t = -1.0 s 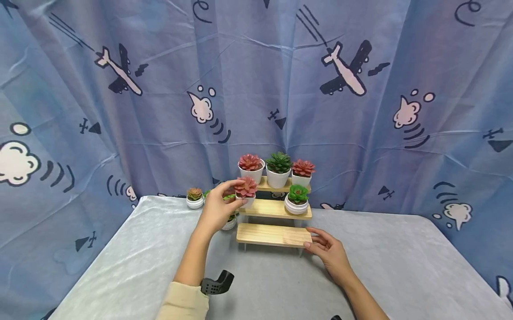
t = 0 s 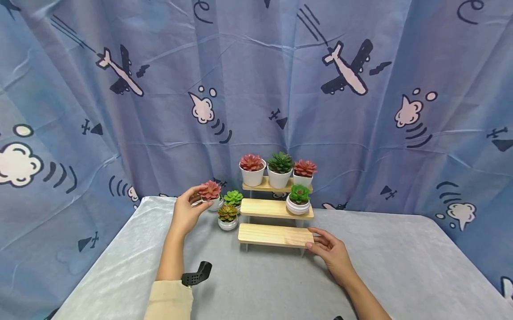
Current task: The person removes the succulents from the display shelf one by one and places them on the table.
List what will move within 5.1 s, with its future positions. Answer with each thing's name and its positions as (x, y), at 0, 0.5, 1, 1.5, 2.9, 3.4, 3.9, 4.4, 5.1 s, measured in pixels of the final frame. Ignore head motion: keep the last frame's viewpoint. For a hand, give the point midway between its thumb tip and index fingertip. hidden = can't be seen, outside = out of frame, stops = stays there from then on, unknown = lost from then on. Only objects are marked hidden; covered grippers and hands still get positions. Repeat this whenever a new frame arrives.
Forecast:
pink succulent in small white pot: (211, 195) (209, 201) (209, 207) (210, 211) stops
left hand: (219, 194) (218, 201) (218, 206) (218, 210) (222, 198) (271, 194) (296, 201) (310, 197) (313, 199)

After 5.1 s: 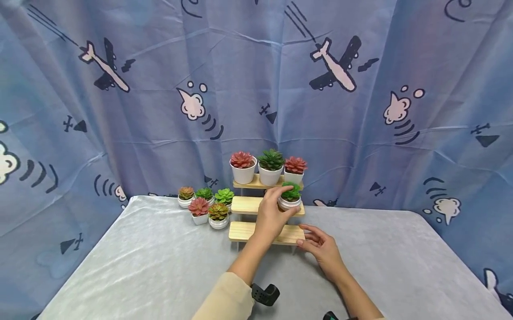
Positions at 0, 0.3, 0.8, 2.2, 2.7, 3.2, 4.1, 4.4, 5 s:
green succulent in ribbed white pot: (290, 197) (289, 197) (277, 197) (182, 184) (176, 193) (174, 203) (181, 211) stops
left hand: (305, 196) (303, 198) (292, 197) (197, 183) (190, 190) (189, 200) (194, 210) stops

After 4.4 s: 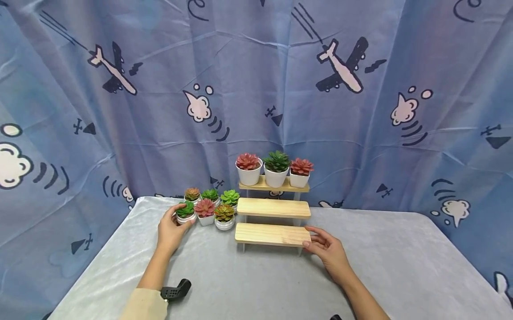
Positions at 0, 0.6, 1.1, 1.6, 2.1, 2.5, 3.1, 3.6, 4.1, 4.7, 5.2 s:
red succulent in round white pot: (248, 169) (248, 169) (248, 169) (248, 169) (248, 169) (248, 169) (250, 169) (251, 169) (237, 176) (221, 207) (214, 215)
left hand: (199, 212) (199, 211) (198, 211) (200, 202) (236, 174) (253, 165) (264, 164) (264, 164) (250, 170) (234, 201) (226, 211)

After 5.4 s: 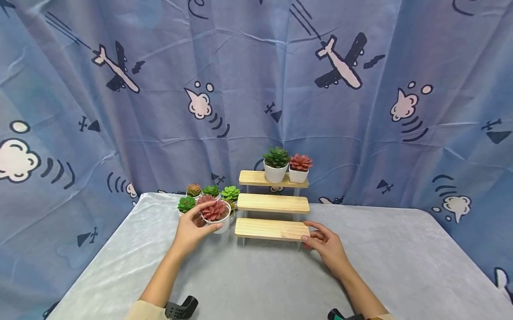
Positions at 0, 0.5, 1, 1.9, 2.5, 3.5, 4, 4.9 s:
red succulent in round white pot: (216, 216) (218, 226) stops
dark green succulent in round white pot: (276, 164) (276, 164) (276, 164) (276, 164) (276, 164) (278, 165) (257, 166) (185, 188)
left hand: (227, 213) (229, 223) (229, 227) (226, 196) (263, 162) (291, 161) (270, 162) (197, 186)

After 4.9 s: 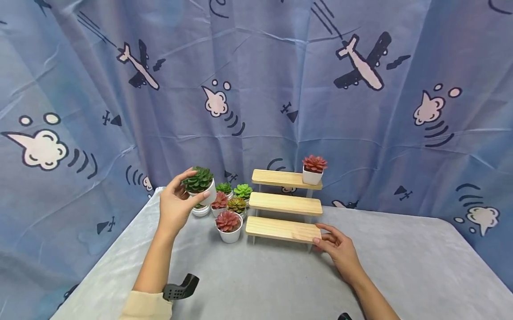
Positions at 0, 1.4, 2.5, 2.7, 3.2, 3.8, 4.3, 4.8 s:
dark green succulent in round white pot: (200, 185) (203, 216) (206, 219) stops
left hand: (211, 182) (214, 213) (217, 212) (215, 201) (254, 189) (301, 165) (323, 165) (329, 168)

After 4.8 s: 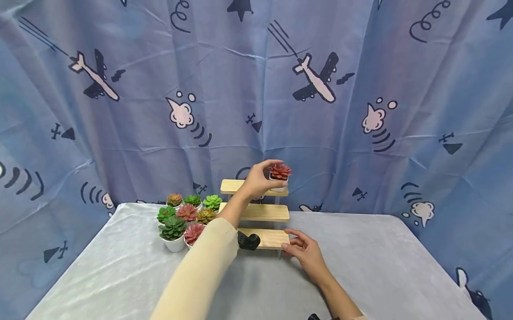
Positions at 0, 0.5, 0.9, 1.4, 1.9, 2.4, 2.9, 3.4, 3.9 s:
red succulent in square white pot: (279, 176) (277, 177) (266, 185) (229, 195) (181, 199) (145, 202) (143, 215) (146, 228) (149, 232)
left hand: (292, 173) (289, 176) (276, 184) (240, 194) (193, 198) (158, 200) (156, 215) (160, 227) (162, 231)

